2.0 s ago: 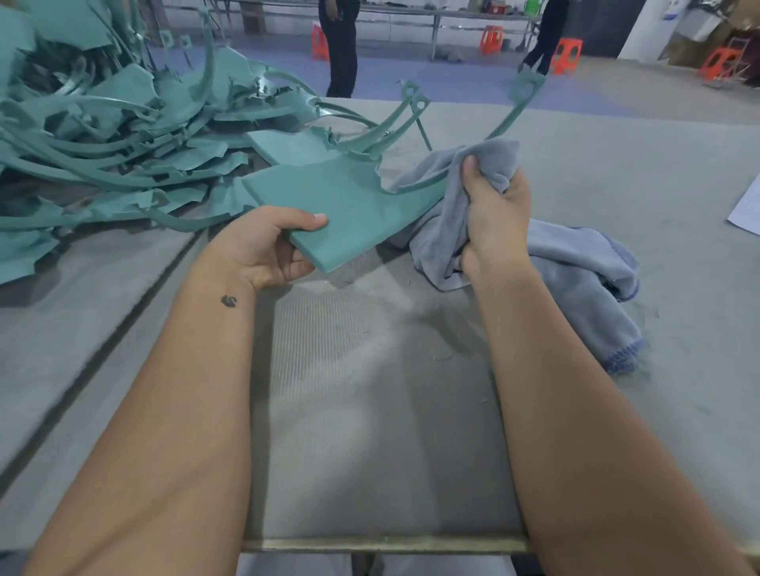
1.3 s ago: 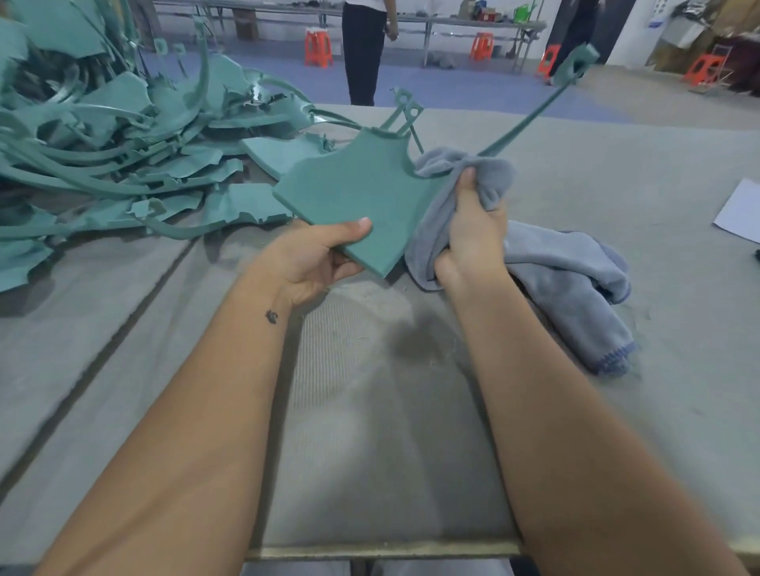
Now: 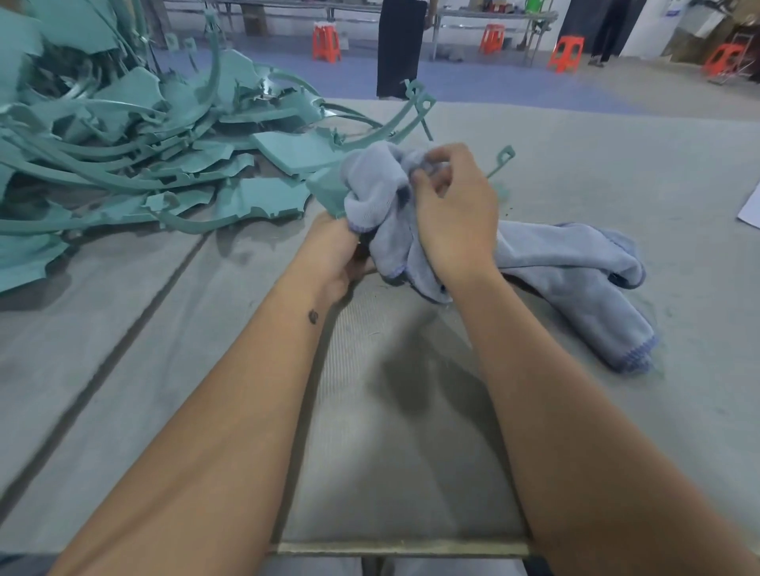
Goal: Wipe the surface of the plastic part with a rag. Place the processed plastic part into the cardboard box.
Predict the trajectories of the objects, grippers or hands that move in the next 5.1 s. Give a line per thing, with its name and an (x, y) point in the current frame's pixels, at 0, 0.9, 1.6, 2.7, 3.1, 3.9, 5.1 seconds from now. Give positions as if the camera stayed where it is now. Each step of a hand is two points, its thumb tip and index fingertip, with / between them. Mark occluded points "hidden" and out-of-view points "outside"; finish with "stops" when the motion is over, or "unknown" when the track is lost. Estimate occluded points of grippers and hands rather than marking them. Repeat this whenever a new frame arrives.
teal plastic part with curved arm: (332, 188) (336, 183) (350, 170) (415, 198) (551, 242) outside hidden
blue-grey rag: (513, 247) (518, 248) (519, 247) (584, 249) stops
left hand: (384, 206)/(391, 201) (321, 183)/(356, 190) (319, 178)/(362, 184) (382, 193)/(392, 181) (527, 228)/(512, 218) outside outside
right hand: (414, 168)/(421, 161) (404, 208)/(391, 216) (370, 228)/(361, 227) (497, 171)/(520, 173) (642, 241)/(656, 232) outside outside

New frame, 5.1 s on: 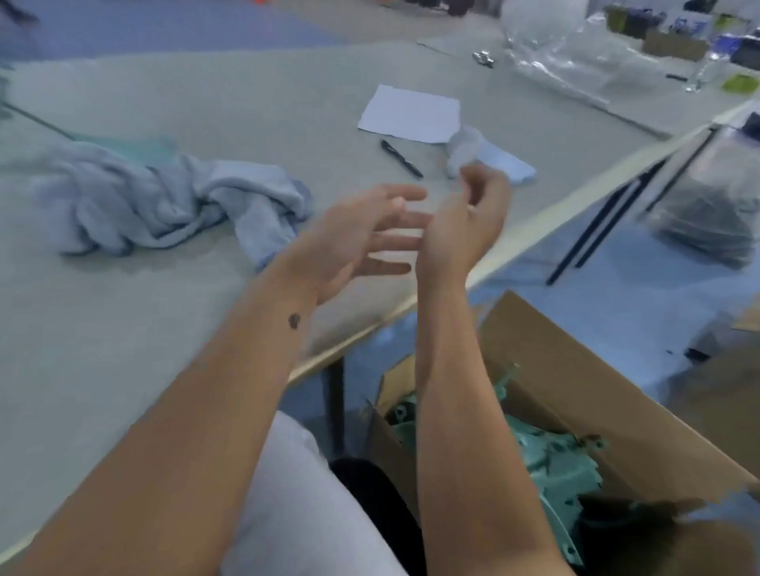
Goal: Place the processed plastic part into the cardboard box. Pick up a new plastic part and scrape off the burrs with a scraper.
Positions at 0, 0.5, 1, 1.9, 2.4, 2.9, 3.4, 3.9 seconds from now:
blue-grey rag: (178, 200) (178, 200) (182, 184) (232, 151) (288, 157) (261, 183) (151, 166) (171, 185)
teal plastic part with curved arm: outside outside outside outside (10, 215) outside stops
left hand: (397, 203)/(426, 198) outside outside outside (29, 256)/(13, 217) (265, 216)/(247, 172) (74, 159)/(67, 160) (98, 195)/(100, 186)
right hand: (458, 192)/(458, 175) outside (93, 199)/(95, 174) (237, 116)/(218, 96) (323, 145)/(309, 134) (269, 176)/(257, 179) (271, 191)/(267, 165) (261, 188)/(263, 178)

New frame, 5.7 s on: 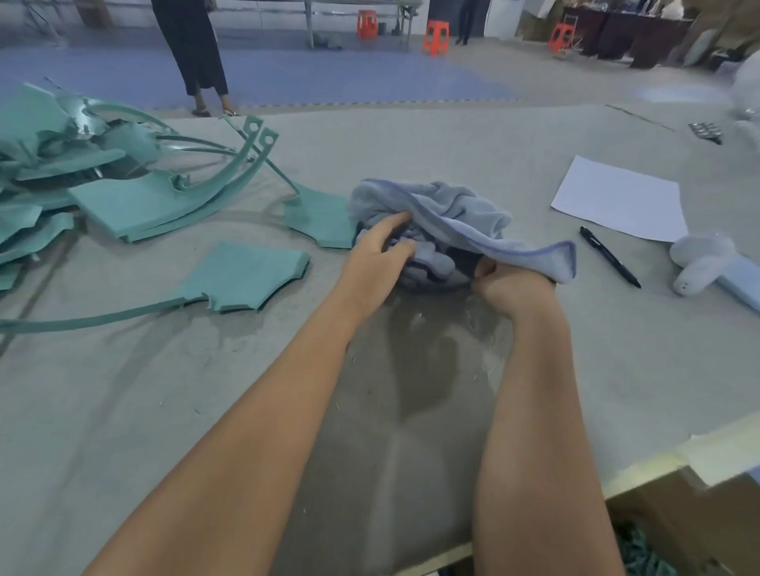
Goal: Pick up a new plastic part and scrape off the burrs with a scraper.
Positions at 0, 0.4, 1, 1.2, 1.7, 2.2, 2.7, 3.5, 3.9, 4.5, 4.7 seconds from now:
blue-grey rag: (449, 228) (429, 248) stops
teal plastic part with curved arm: (241, 276) (241, 276) (212, 268) (203, 257) (237, 288) (250, 281) (206, 269) (165, 236) (168, 233) (156, 243) (171, 245)
yellow-handled scraper blade: hidden (453, 282) (285, 236) (300, 229) (298, 243) (315, 238) (267, 245) (193, 298) (198, 299) (238, 259) (220, 284)
left hand: (409, 244)/(413, 218) (309, 227)/(328, 220) (174, 297)/(166, 274) (149, 280)/(137, 256) (172, 303)/(205, 286) (224, 277)/(219, 299) (216, 275)/(181, 267) (163, 270)/(166, 250) (168, 270)/(175, 245) (158, 272)/(162, 246) (169, 275)/(172, 251)
right hand: (484, 268)/(485, 257) (466, 282)/(462, 281) (273, 251)/(262, 261) (290, 233)/(267, 241) (292, 239)/(270, 249) (320, 225)/(288, 252) (262, 251)/(254, 262) (206, 298)/(208, 319) (211, 295)/(211, 316) (245, 268)/(239, 286) (232, 281)/(230, 299)

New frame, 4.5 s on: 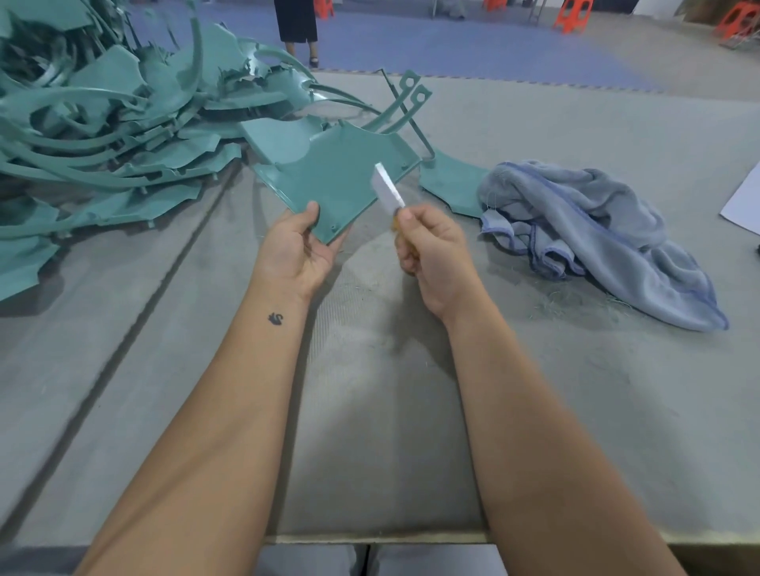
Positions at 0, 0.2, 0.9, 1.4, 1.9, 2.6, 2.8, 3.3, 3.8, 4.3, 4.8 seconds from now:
yellow-handled scraper blade: (395, 205) (373, 226) (401, 204) (408, 204) (353, 242) (364, 233) (368, 231) (444, 195) (434, 199) (419, 203) (420, 197)
left hand: (319, 205)/(328, 182) (326, 210)/(335, 188) (322, 215)/(327, 194) (318, 219)/(323, 197) (319, 212)/(323, 193) (322, 209)/(329, 190) (324, 209)/(330, 189) (318, 211)/(322, 186) (326, 215)/(331, 190) (324, 215)/(328, 190) (327, 217)/(333, 196)
right hand: (396, 216)/(393, 230) (381, 226)/(380, 242) (403, 215)/(399, 229) (409, 212)/(403, 226) (363, 243)/(367, 259) (376, 231)/(375, 249) (380, 226)/(377, 245) (452, 193)/(431, 207) (432, 203)/(432, 207) (417, 211)/(411, 212) (417, 209)/(415, 211)

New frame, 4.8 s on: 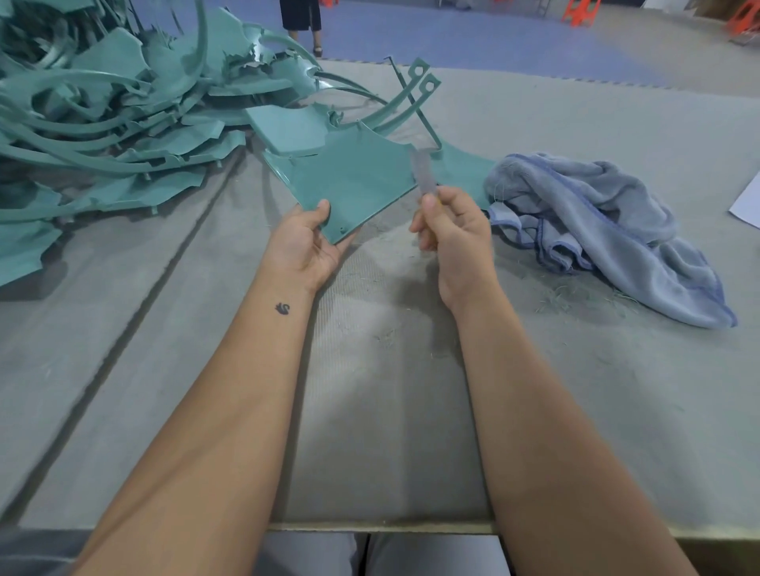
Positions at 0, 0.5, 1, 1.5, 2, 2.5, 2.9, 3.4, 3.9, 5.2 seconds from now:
teal plastic part with curved arm: (348, 177) (344, 178) (344, 169) (343, 168) (342, 176) (342, 174) (344, 171) (370, 177) (366, 205) (359, 195)
yellow-handled scraper blade: (427, 188) (410, 204) (419, 193) (422, 190) (426, 193) (406, 201) (375, 236) (429, 188) (424, 203) (424, 191)
left hand: (332, 207)/(338, 186) (329, 208)/(333, 185) (329, 204)/(333, 181) (327, 203)/(333, 181) (326, 205)/(330, 182) (326, 205)/(331, 183) (323, 204)/(331, 181) (338, 189)/(348, 153) (370, 250)/(395, 219) (351, 202)/(360, 189)
right hand: (424, 200)/(422, 201) (411, 213)/(407, 221) (418, 201)/(414, 203) (419, 203)/(417, 203) (423, 204)/(421, 206) (408, 213)/(404, 214) (377, 239)/(375, 246) (409, 201)/(419, 198) (401, 203)/(426, 196) (403, 191)/(403, 197)

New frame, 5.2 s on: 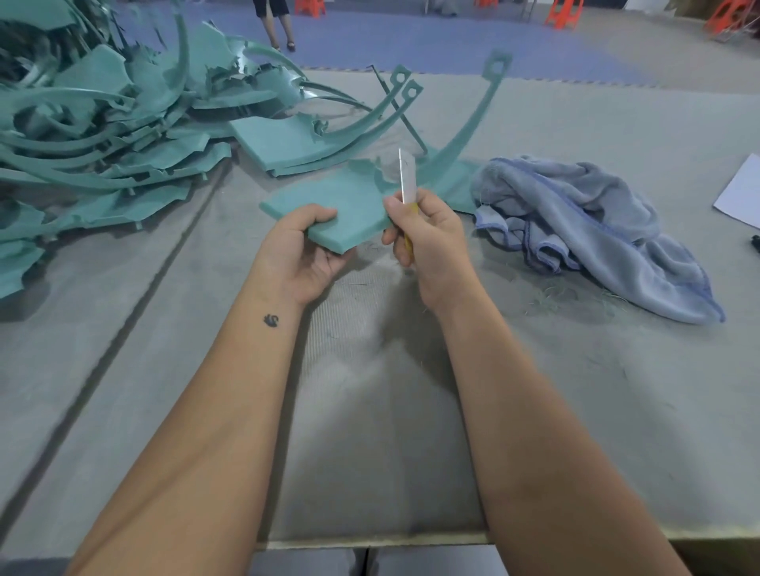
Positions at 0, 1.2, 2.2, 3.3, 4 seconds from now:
teal plastic part with curved arm: (344, 204) (359, 184) (350, 196) (339, 210) (335, 216)
yellow-handled scraper blade: (408, 198) (344, 224) (379, 201) (368, 213) (411, 200)
left hand: (337, 212)/(346, 198) (330, 206)/(339, 210) (331, 211)/(341, 205) (313, 218)/(321, 216) (289, 223)/(291, 222)
right hand: (388, 199)/(388, 205) (348, 224)/(347, 257) (380, 206)/(377, 239) (373, 212)/(370, 241) (412, 194)/(398, 208)

